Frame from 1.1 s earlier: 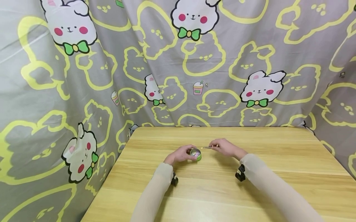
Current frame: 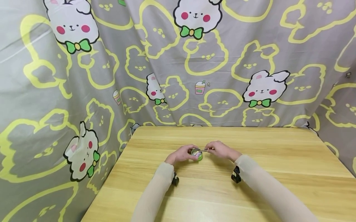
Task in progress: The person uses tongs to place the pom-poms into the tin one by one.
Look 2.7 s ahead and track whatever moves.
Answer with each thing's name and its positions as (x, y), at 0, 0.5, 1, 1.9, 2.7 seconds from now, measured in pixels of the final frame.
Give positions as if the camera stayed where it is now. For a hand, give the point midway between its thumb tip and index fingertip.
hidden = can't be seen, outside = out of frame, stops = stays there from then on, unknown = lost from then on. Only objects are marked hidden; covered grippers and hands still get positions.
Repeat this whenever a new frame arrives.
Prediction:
small metal tongs: (205, 150) (204, 150) (207, 149) (220, 149) (216, 151)
right hand: (206, 152) (206, 151) (208, 150) (221, 151) (218, 154)

